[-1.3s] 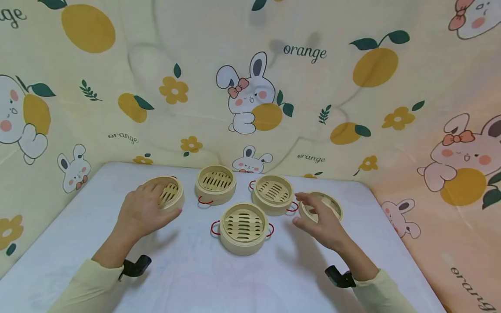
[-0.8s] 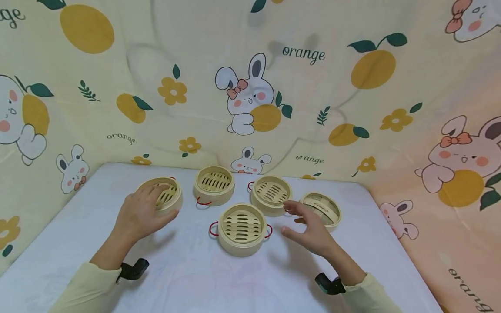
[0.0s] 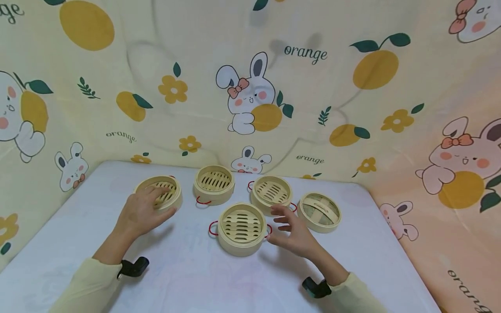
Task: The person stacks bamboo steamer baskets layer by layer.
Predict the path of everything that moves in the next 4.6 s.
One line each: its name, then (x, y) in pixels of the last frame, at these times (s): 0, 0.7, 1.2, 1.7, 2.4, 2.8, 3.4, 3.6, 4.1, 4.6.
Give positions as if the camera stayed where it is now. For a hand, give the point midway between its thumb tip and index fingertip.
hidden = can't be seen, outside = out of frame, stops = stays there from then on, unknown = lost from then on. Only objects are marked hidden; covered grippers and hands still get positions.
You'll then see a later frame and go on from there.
bamboo steamer basket with red handles: (160, 195) (160, 195) (159, 195) (159, 195) (159, 196) (160, 197) (164, 193) (167, 193) (174, 191) (182, 189)
right hand: (273, 222) (265, 227) stops

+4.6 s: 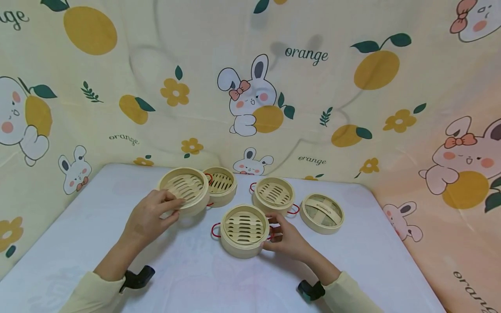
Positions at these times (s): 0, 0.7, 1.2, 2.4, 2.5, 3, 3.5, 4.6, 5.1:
bamboo steamer basket with red handles: (184, 191) (196, 191) (203, 195) (218, 199) (219, 199) (225, 203) (230, 207) (241, 215) (243, 216)
left hand: (186, 208) (196, 209) (203, 213) (216, 219) (217, 219) (222, 222) (227, 226) (238, 231) (240, 233)

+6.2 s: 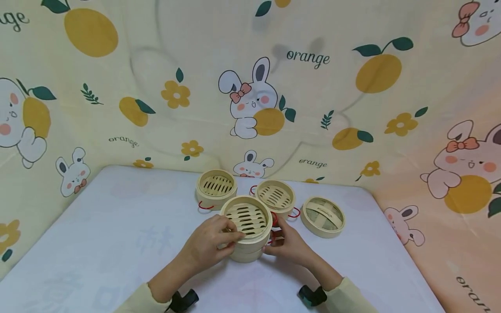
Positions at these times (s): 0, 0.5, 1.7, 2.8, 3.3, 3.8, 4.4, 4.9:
left hand: (244, 239) (245, 238) (218, 208) (219, 199) (220, 198) (221, 197) (216, 198) (212, 197)
right hand: (268, 231) (269, 232) (269, 222) stops

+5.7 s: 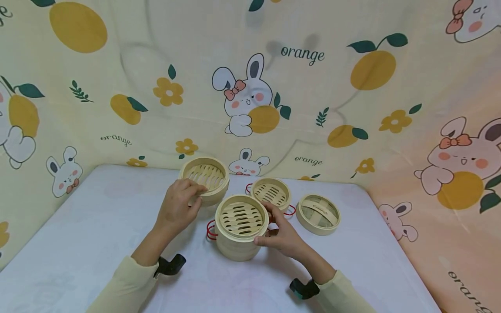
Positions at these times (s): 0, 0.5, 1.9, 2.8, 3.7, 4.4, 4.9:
bamboo steamer basket with red handles: (204, 180) (210, 179) (224, 189) (231, 198) (238, 205) (242, 208) (243, 210)
left hand: (208, 194) (211, 194) (223, 207) (227, 215) (233, 222) (237, 223) (239, 226)

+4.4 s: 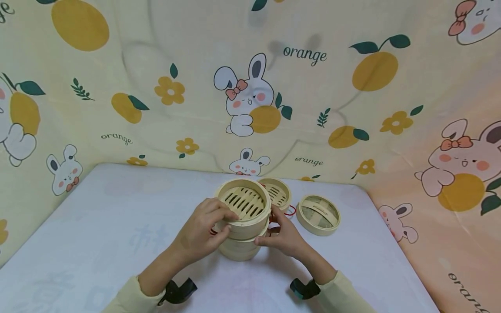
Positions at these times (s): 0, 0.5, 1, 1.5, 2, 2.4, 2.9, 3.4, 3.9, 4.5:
left hand: (238, 223) (240, 225) (241, 226) (241, 223) (233, 207) stops
right hand: (262, 219) (262, 220) (262, 222) (266, 221) (287, 220) (286, 216) (281, 211) stops

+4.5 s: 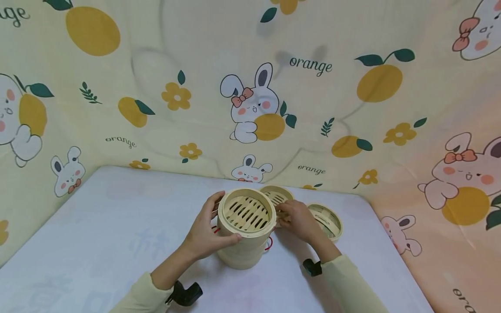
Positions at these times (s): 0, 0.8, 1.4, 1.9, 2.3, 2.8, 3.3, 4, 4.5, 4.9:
bamboo steamer basket with red handles: (277, 199) (283, 190) (289, 183) (289, 180) (285, 181) (274, 186) (261, 193) (251, 202) stops
right hand: (282, 216) (293, 203) (301, 194) (303, 194) (301, 198) (292, 203) (281, 211) (271, 220) stops

